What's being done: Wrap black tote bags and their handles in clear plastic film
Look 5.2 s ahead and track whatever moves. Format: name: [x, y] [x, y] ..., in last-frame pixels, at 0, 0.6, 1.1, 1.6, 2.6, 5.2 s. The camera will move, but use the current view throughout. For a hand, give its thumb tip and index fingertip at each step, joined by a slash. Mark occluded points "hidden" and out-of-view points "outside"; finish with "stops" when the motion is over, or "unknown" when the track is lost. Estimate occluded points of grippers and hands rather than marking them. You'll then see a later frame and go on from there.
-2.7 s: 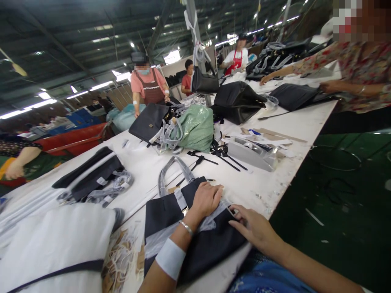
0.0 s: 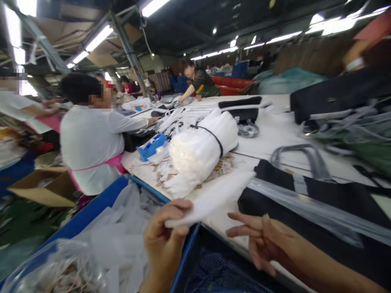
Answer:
black tote bag: [321, 220] [320, 227] [315, 211] [322, 204] [326, 229] [345, 214]
white foam strip: [214, 198] [335, 136] [279, 140] [271, 152] hidden [285, 198]
left hand: [183, 222]/[179, 217] [259, 172]/[256, 171] [270, 180]/[273, 172] [269, 180]/[276, 174] [262, 179]/[265, 174] unknown
right hand: [260, 219]/[233, 222] [307, 148]/[307, 146] [279, 145]/[280, 148] [276, 165]/[278, 166] [269, 174]/[261, 174] [298, 190]/[284, 183]

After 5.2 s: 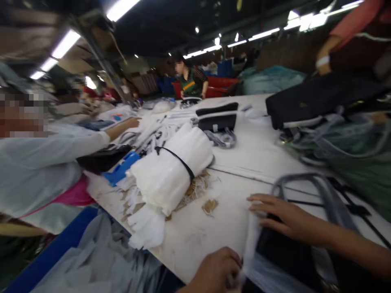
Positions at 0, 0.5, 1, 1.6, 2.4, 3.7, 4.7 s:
black tote bag: [312, 265] outside outside outside [310, 291] outside outside
white foam strip: [250, 240] [257, 250] [251, 247] [249, 248] [279, 257] hidden hidden
right hand: [263, 230]/[251, 217] [272, 230]/[274, 226] [271, 222]/[272, 219] [266, 214]/[268, 214] [303, 258]/[296, 239] [312, 249]/[294, 222] outside

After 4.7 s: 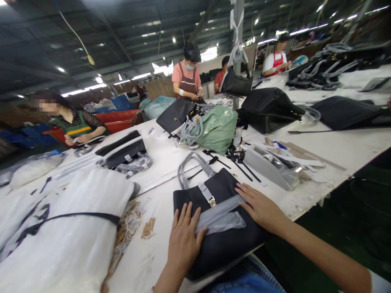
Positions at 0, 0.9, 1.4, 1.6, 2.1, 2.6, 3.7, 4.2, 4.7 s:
black tote bag: [219, 221] [208, 229] [206, 223] [207, 222] [204, 218] [203, 216] [198, 219] [205, 217] [202, 214]
left hand: [204, 226]/[201, 207] [167, 204]/[169, 196] [184, 167]/[180, 165] [180, 163]/[179, 163] [174, 162]/[174, 166] [174, 167]/[173, 165] [168, 159]/[171, 159] [176, 168]/[175, 169] [174, 159]/[176, 162]
right hand: [240, 203]/[234, 189] [239, 207]/[236, 193] [241, 219]/[234, 202] [228, 187]/[223, 177] [184, 167]/[182, 160] [181, 166]/[178, 163] [174, 202]/[177, 203] [193, 168]/[189, 164] [181, 163]/[181, 162]

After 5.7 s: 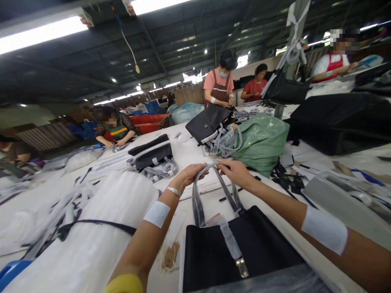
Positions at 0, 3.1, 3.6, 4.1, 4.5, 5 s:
black tote bag: [241, 260] [240, 251] [256, 262] [248, 278] [245, 286] [242, 292]
coiled plastic-wrapped strap: hidden [212, 178] [227, 193] [219, 189] [220, 197] [215, 205]
right hand: [217, 165]/[212, 164] [224, 188]/[214, 185] [234, 203]/[224, 202] unknown

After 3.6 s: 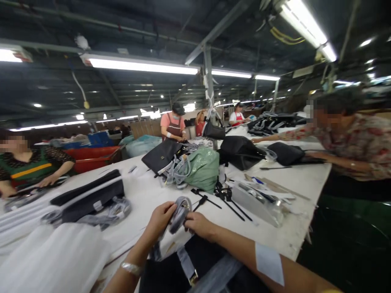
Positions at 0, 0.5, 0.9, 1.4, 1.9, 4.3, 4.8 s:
black tote bag: [205, 270] [200, 292] outside outside outside [214, 267] hidden
coiled plastic-wrapped strap: [180, 214] [172, 213] [173, 220] [169, 229] [179, 215] [171, 224] hidden
left hand: [179, 205]/[180, 207] [165, 210]/[166, 208] [165, 213]/[167, 211] [160, 218]/[164, 219] [175, 208]/[177, 208] [166, 231]/[162, 223] unknown

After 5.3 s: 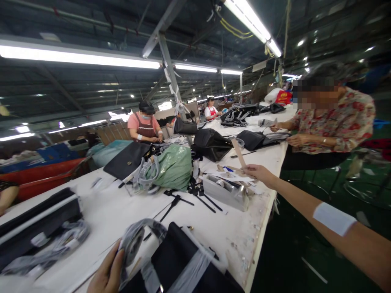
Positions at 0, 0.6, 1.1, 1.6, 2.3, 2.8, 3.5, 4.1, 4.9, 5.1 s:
coiled plastic-wrapped strap: hidden [128, 246] [129, 243] [130, 243] [127, 244] [115, 250] [127, 251] [133, 248] [129, 249] [127, 250]
brown paper strip: [239, 154] [178, 208] [200, 208] [218, 208] [219, 224] [171, 230] [141, 242] [113, 253] hidden hidden
right hand: [242, 169]/[241, 172] [192, 210]/[194, 213] [207, 199]/[207, 202] [226, 210]/[223, 211] [223, 224]/[225, 221] [180, 235]/[179, 229] [117, 262]/[121, 253] [123, 256]/[122, 257] [119, 267]/[122, 258] [119, 267]/[121, 260]

